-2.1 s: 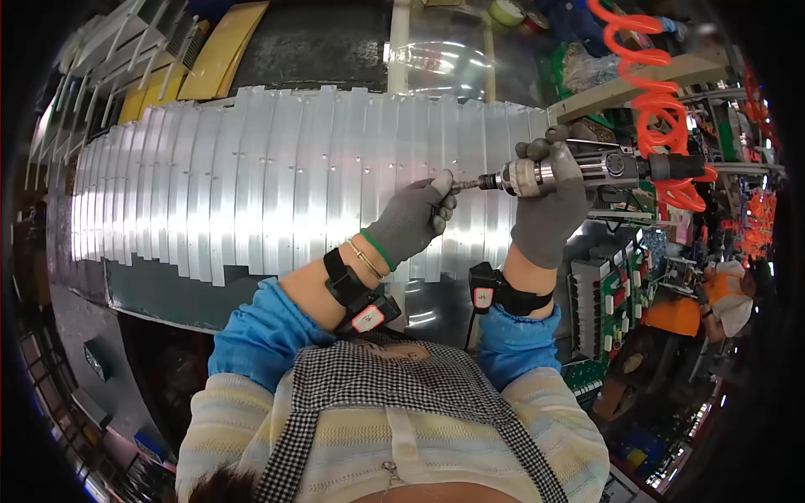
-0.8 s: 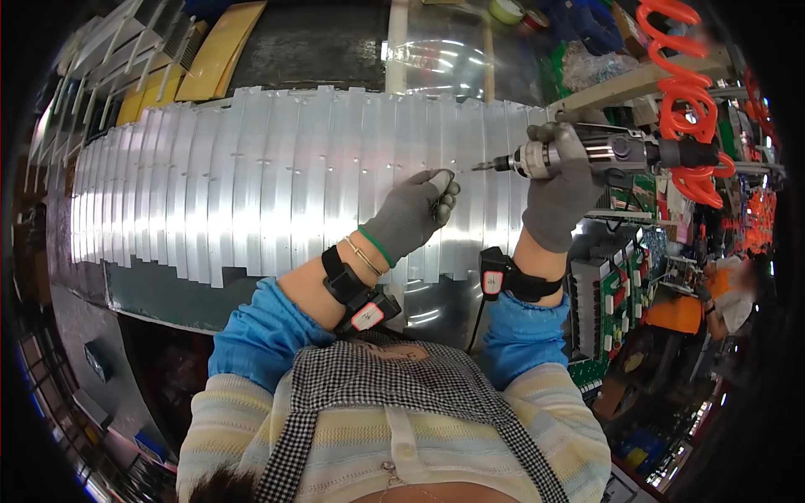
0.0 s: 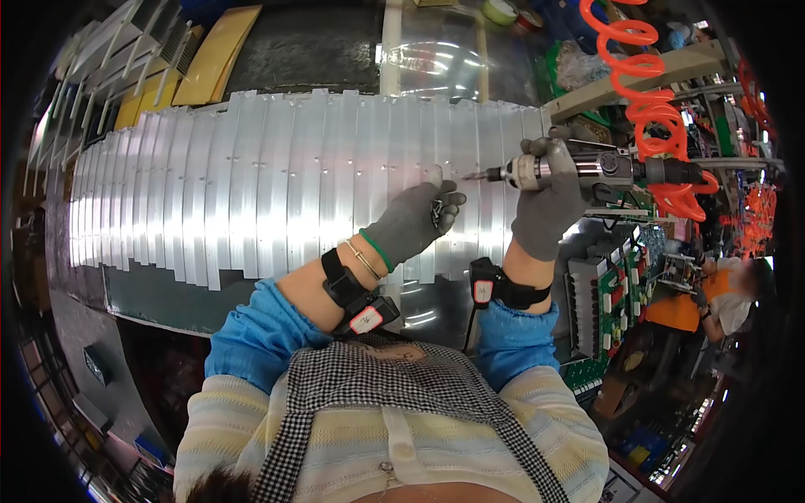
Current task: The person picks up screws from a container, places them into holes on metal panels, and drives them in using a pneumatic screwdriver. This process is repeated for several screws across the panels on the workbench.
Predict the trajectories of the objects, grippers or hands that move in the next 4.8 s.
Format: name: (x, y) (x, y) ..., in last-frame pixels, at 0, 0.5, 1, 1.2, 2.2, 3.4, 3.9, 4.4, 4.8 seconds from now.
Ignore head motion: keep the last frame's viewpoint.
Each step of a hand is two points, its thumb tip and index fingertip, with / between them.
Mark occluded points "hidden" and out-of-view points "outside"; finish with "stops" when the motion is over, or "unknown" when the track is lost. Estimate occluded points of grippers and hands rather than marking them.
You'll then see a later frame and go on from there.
pneumatic screwdriver: (585, 171) (574, 150) (575, 143) (590, 168) (584, 142) (600, 166) (589, 143) (605, 171) (578, 179)
left hand: (440, 174)/(454, 191) (439, 191)/(452, 191) (446, 178)/(453, 185) (452, 172)/(458, 189) (444, 190)/(453, 189) (439, 183)/(455, 191) (447, 190)/(455, 197) (448, 175)/(456, 189) (446, 185)/(452, 199)
right hand: (557, 148)/(576, 128) (536, 132)/(560, 121) (536, 128)/(558, 111) (567, 148)/(577, 123) (553, 123)/(574, 116) (570, 140)/(588, 129) (561, 124)/(581, 120) (593, 147)/(593, 133) (557, 158)/(574, 135)

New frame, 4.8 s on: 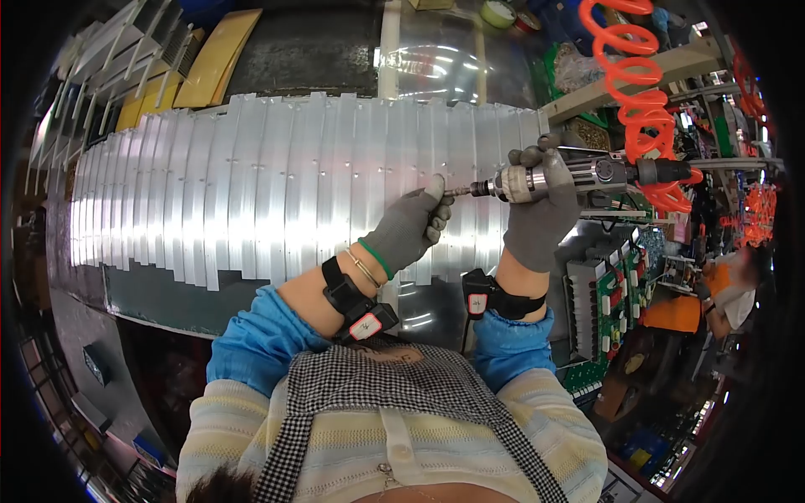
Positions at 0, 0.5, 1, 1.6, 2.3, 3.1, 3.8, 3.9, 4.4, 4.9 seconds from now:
pneumatic screwdriver: (572, 179) (599, 156) (593, 142) (581, 183) (623, 193) (607, 148) (607, 151) (606, 147) (625, 189) (621, 188)
handful of silver screws: (432, 222) (431, 222) (427, 216) (444, 218) (462, 219) hidden hidden hidden hidden (470, 226)
left hand: (442, 187)/(448, 201) (437, 204)/(445, 200) (433, 194)/(443, 192) (442, 185)/(448, 202) (462, 199)/(475, 198) (468, 193)/(471, 192) (468, 192)/(473, 192) (468, 192)/(473, 192) (482, 186)/(487, 198) (476, 194)/(485, 204)
right hand: (551, 158)/(568, 135) (578, 135)/(596, 134) (568, 122)/(587, 120) (566, 163)/(577, 139) (601, 167)/(611, 157) (573, 133)/(591, 128) (574, 135)/(593, 130) (575, 132)/(595, 127) (612, 168)/(615, 152) (600, 163)/(610, 153)

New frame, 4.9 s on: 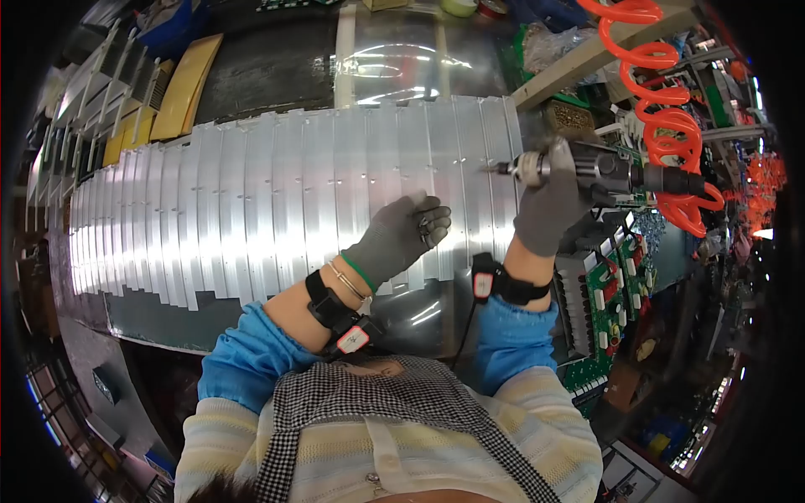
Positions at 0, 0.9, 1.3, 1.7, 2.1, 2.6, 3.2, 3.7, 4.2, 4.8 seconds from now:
pneumatic screwdriver: (587, 172) (582, 130) (579, 121) (586, 185) (563, 190) (604, 142) (590, 120) (613, 215) (336, 354) (85, 367)
left hand: (426, 196)/(439, 206) (423, 203)/(436, 202) (421, 200)/(430, 199) (432, 190)/(440, 203) (424, 194)/(433, 216) (424, 210)/(434, 215) (425, 202)/(430, 215) (403, 210)/(415, 215) (256, 279)/(269, 293) (105, 336)/(110, 342)
right hand: (555, 145)/(571, 133) (554, 112)/(572, 108) (549, 107)/(561, 103) (575, 158)/(581, 140) (543, 168)/(558, 144) (581, 122)/(597, 122) (564, 105)/(580, 100) (610, 190)/(592, 154) (297, 343)/(295, 288) (70, 357)/(67, 339)

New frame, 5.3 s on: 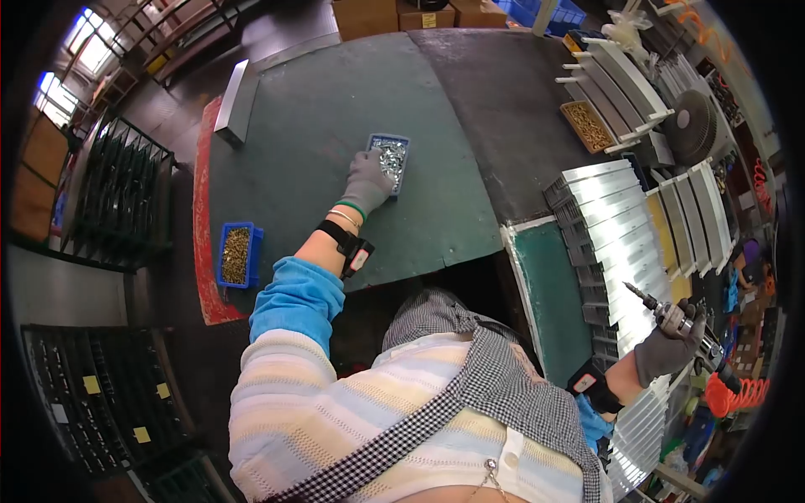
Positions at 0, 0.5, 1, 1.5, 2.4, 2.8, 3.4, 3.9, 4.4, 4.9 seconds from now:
pneumatic screwdriver: (686, 329) (686, 313) (690, 315) (688, 303) (671, 167) (644, 149) (630, 137) (652, 141) (653, 163) (638, 152)
handful of silver screws: hidden hidden (378, 164) (375, 167) (498, 173) (548, 177) (559, 162) (568, 167) (565, 178) (561, 179)
left hand: (391, 175)/(381, 154) (389, 171)/(387, 160) (383, 163)/(381, 154) (369, 150)/(376, 147) (504, 159)/(512, 160) (556, 161)/(562, 168) (568, 148)/(572, 152) (578, 153)/(582, 160) (579, 164)/(581, 172) (572, 165)/(576, 173)
right hand: (703, 319)/(700, 306) (700, 303)/(699, 291) (700, 305)/(698, 296) (702, 292)/(699, 283) (658, 149)/(669, 143) (631, 135)/(643, 131) (611, 127)/(623, 120) (650, 127)/(660, 123) (646, 147)/(654, 145) (623, 139)/(636, 135)

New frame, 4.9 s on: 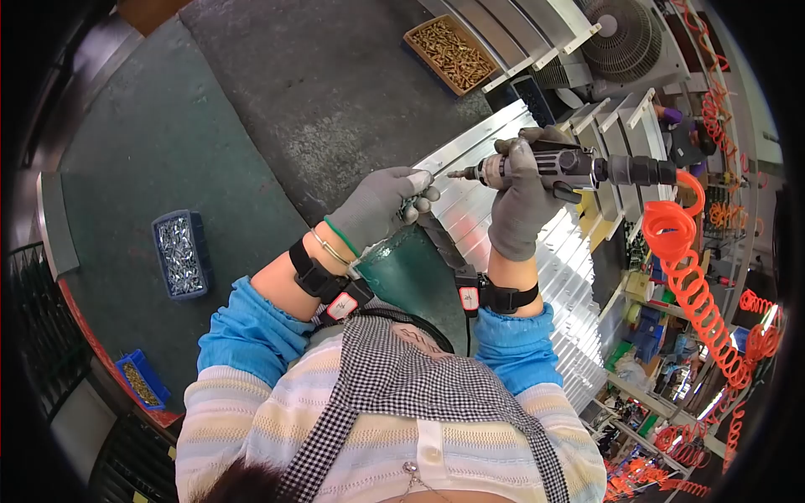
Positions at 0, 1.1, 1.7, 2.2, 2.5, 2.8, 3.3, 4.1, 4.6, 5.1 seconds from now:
pneumatic screwdriver: (548, 170) (585, 186) (567, 198) (558, 194) (595, 220) (594, 228) (588, 227) (560, 202) (598, 238) (594, 254)
handful of silver screws: (407, 206) (427, 206) (429, 222) (429, 222) (434, 224) (437, 229) (439, 229) (436, 230) (446, 228) (444, 243)
left hand: (424, 178)/(433, 185) (440, 175)/(448, 184) (440, 202)/(450, 205) (447, 200)/(459, 199) (454, 199)/(464, 201) (462, 214)/(464, 217) (462, 202)/(467, 211) (457, 210)/(462, 214) (465, 200)/(472, 210) (468, 221)/(472, 228)
right hand: (520, 146)/(548, 130) (570, 161)/(589, 140) (545, 175)/(568, 160) (533, 169)/(558, 152) (593, 195)/(612, 178) (595, 204)/(607, 186) (589, 206)/(603, 190) (529, 181)/(555, 165) (596, 213)/(615, 195) (586, 231)/(606, 218)

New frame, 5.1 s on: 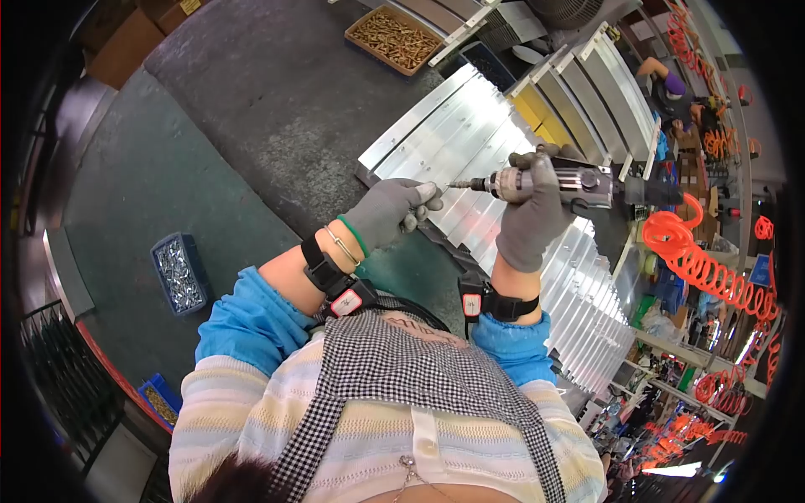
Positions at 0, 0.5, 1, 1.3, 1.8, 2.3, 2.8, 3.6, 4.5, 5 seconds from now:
pneumatic screwdriver: (560, 186) (532, 169) (540, 166) (521, 163) (559, 184) (558, 196) (536, 185) (573, 208) (556, 207) (585, 224)
handful of silver screws: (411, 214) (410, 216) (413, 213) (413, 213) (417, 212) (423, 229) (416, 224) (426, 221) (432, 231) (437, 228)
left hand: (429, 187)/(437, 194) (426, 191)/(435, 194) (431, 188)/(438, 192) (428, 189)/(435, 193) (431, 180)/(440, 192) (433, 208)/(444, 215) (427, 203)/(440, 201) (441, 192)/(451, 197) (443, 211)/(454, 209) (454, 200)/(459, 211)
right hand: (541, 162)/(564, 146) (496, 150)/(521, 136) (510, 146)/(530, 128) (486, 149)/(509, 131) (544, 162)/(563, 138) (537, 173)/(563, 159) (499, 164)/(521, 152) (564, 185)/(582, 166) (526, 185)/(547, 175) (575, 201)/(596, 182)

